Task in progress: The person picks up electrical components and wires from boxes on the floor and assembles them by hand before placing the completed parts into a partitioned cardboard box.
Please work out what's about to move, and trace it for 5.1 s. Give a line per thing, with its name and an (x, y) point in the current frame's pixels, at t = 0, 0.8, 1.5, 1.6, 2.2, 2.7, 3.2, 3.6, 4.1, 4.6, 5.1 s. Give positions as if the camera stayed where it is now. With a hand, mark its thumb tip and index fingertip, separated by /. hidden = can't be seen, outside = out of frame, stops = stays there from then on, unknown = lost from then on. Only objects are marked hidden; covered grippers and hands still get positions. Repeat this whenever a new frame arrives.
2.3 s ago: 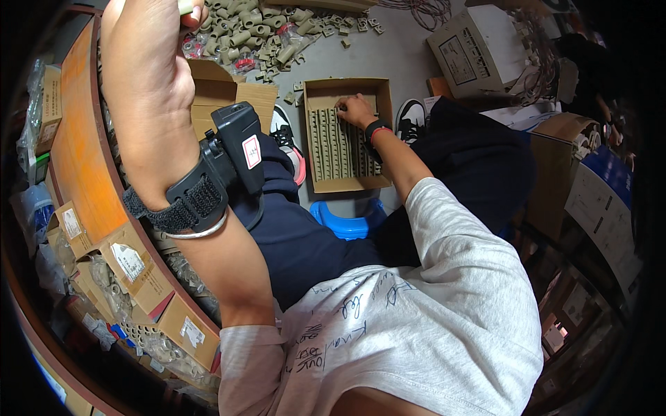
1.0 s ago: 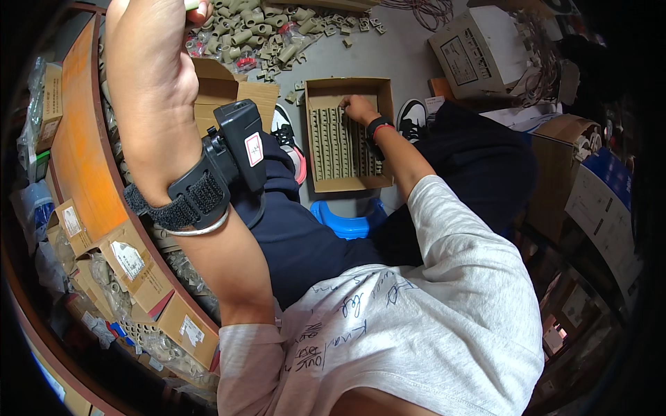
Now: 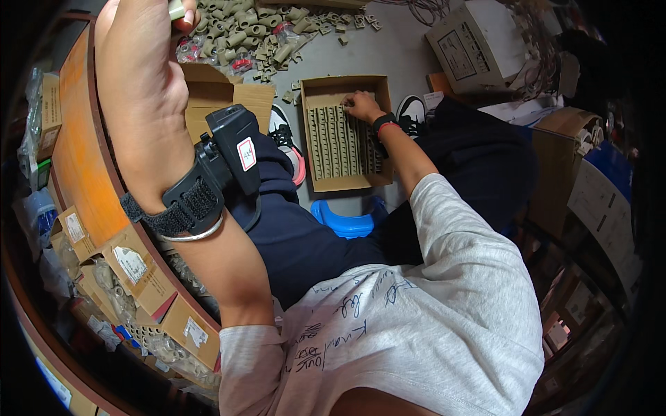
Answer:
beige plastic pipe clip: (177, 9) (182, 9) (175, 16) (178, 11) (178, 14) (175, 17) (175, 19) (171, 14) (135, 10) (121, 10) outside
right hand: (346, 109)/(343, 103) (344, 104)/(344, 104) (342, 100)/(341, 100) (342, 99)/(338, 97) (336, 112)/(322, 106) (330, 112)/(318, 106) (324, 114)/(313, 107) (323, 109)/(315, 103) (292, 70)/(285, 69) (274, 79)/(267, 61) (259, 58)/(262, 48)

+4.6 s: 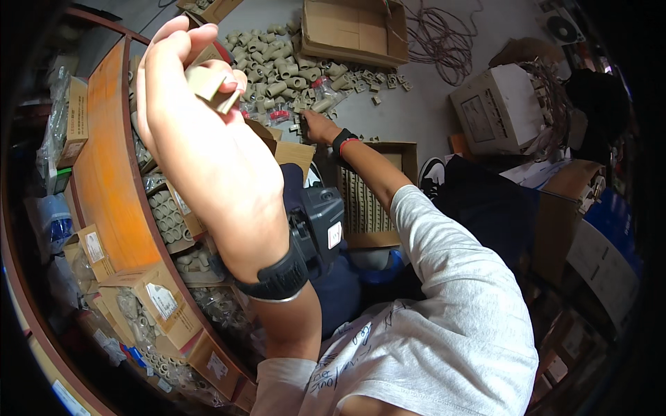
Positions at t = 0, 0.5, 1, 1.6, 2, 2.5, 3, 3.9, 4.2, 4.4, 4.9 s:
beige plastic pipe clip: (211, 86) (248, 63) (304, 52) (370, 49) (351, 36) hidden hidden (432, 28) (428, 38) (436, 39) (439, 42)
handful of beige pipe clips: hidden hidden hidden hidden hidden hidden (441, 42) (464, 57) (466, 63) (478, 72) (485, 86)
left hand: (175, 36)/(189, 23) (212, 12)/(223, 1) outside (391, 6)/(390, 8) (380, 10)/outside outside (377, 7)/outside (449, 29)/(440, 6) (462, 41)/(444, 27) (471, 44)/(455, 36) (473, 55)/(460, 57)
right hand: (308, 132)/(301, 112) (294, 108)/(297, 98) (299, 120)/(299, 105) (299, 129)/(295, 115) (301, 131)/(303, 118) (336, 28)/(320, 33) (463, 30)/(425, 1) (475, 45)/(458, 19) (470, 38)/(453, 16) (481, 44)/(459, 19) (476, 60)/(449, 35)

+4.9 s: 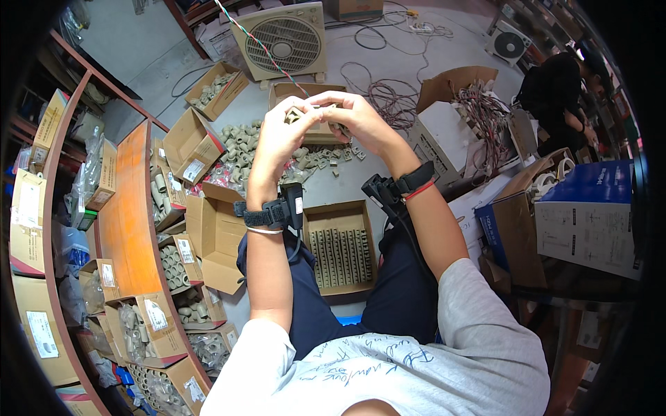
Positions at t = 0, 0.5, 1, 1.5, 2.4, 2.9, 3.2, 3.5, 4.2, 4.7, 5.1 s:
beige plastic pipe clip: (295, 114) (287, 97) (293, 85) (300, 85) (310, 91) (313, 96) (312, 97) (312, 97) (321, 93) (314, 96) (316, 108)
handful of beige pipe clips: (339, 127) (343, 119) (336, 122) (335, 121) (344, 119) hidden hidden hidden (348, 116) (349, 126) (351, 135)
beige plastic pipe clip: hidden (320, 97) (308, 96) (312, 100) (320, 108) (323, 112) (322, 114) (322, 114) (326, 110) (322, 112) (319, 125)
left hand: (318, 112)/(314, 117) (284, 93)/(290, 83) (290, 92)/(290, 78) (299, 95)/(295, 88) (309, 101)/(301, 92) (312, 105)/(304, 96) (312, 106)/(305, 98) (311, 107)/(305, 98) (310, 101)/(312, 102) (313, 107)/(311, 107) (310, 120)/(307, 120)
right hand: (320, 114)/(306, 106) (327, 99)/(322, 95) (320, 100)/(318, 98) (322, 99)/(320, 99) (326, 100)/(321, 101) (327, 102)/(325, 106) (327, 102)/(324, 106) (325, 104)/(324, 107) (332, 96)/(328, 101) (329, 99)/(327, 102) (327, 119)/(327, 119)

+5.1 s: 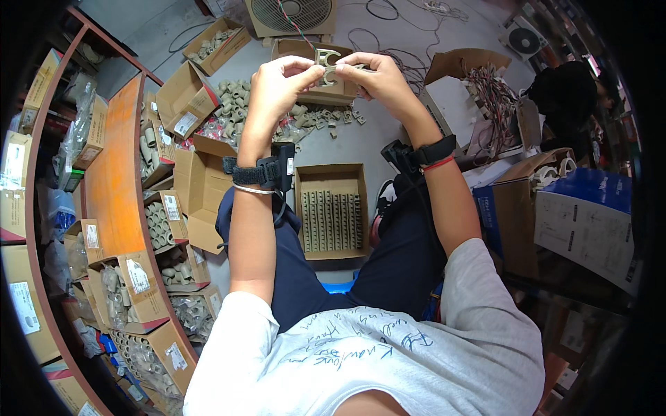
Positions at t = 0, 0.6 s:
beige plastic pipe clip: (327, 58) (313, 67)
handful of beige pipe clips: (361, 89) (343, 98)
beige plastic pipe clip: (328, 76) (315, 85)
left hand: (319, 70)/(315, 70) (304, 78)/(300, 78)
right hand: (338, 69)/(337, 71) (320, 75)/(319, 79)

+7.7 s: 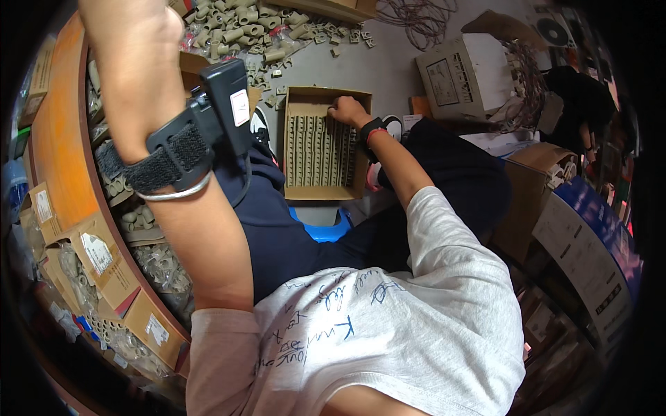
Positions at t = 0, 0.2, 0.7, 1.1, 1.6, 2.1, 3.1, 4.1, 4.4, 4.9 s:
handful of beige pipe clips: hidden hidden (292, 70) (368, 22) (415, 38) (450, 39) hidden hidden hidden hidden
beige plastic pipe clip: hidden hidden hidden hidden (392, 11) outside (338, 96) (336, 107) hidden hidden
right hand: (329, 112)/(335, 109) (312, 111)/(317, 106) (283, 50)/(268, 64) outside outside outside/(428, 0) (533, 57)/(531, 60) (521, 44)/(518, 45) stops

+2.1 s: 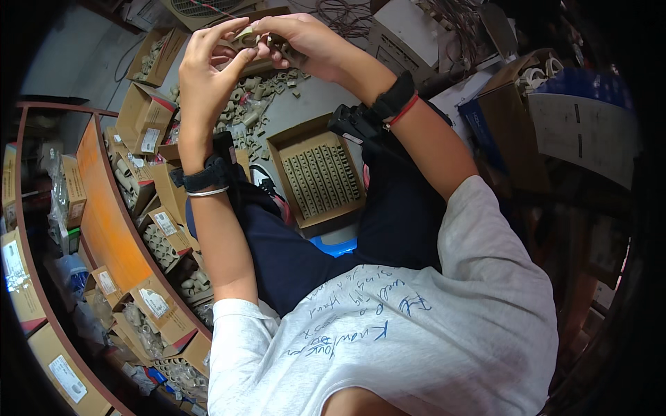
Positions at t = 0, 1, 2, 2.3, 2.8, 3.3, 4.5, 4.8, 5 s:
handful of beige pipe clips: (285, 50) hidden hidden hidden hidden hidden (365, 16) (350, 22) (327, 40)
beige plastic pipe clip: (246, 40) (315, 129) (323, 138) hidden hidden hidden hidden hidden hidden
left hand: (251, 49)/(245, 23) (317, 136)/(315, 130) (324, 143)/(324, 138) (324, 133)/(322, 134) (327, 143)/(325, 142) (326, 144)/(323, 143) (314, 121)/(314, 121) (307, 70)/(313, 70) (308, 30)/(311, 21)
right hand: (255, 27)/(252, 42) outside outside outside outside outside outside outside/(336, 5) (312, 11)/(308, 20)

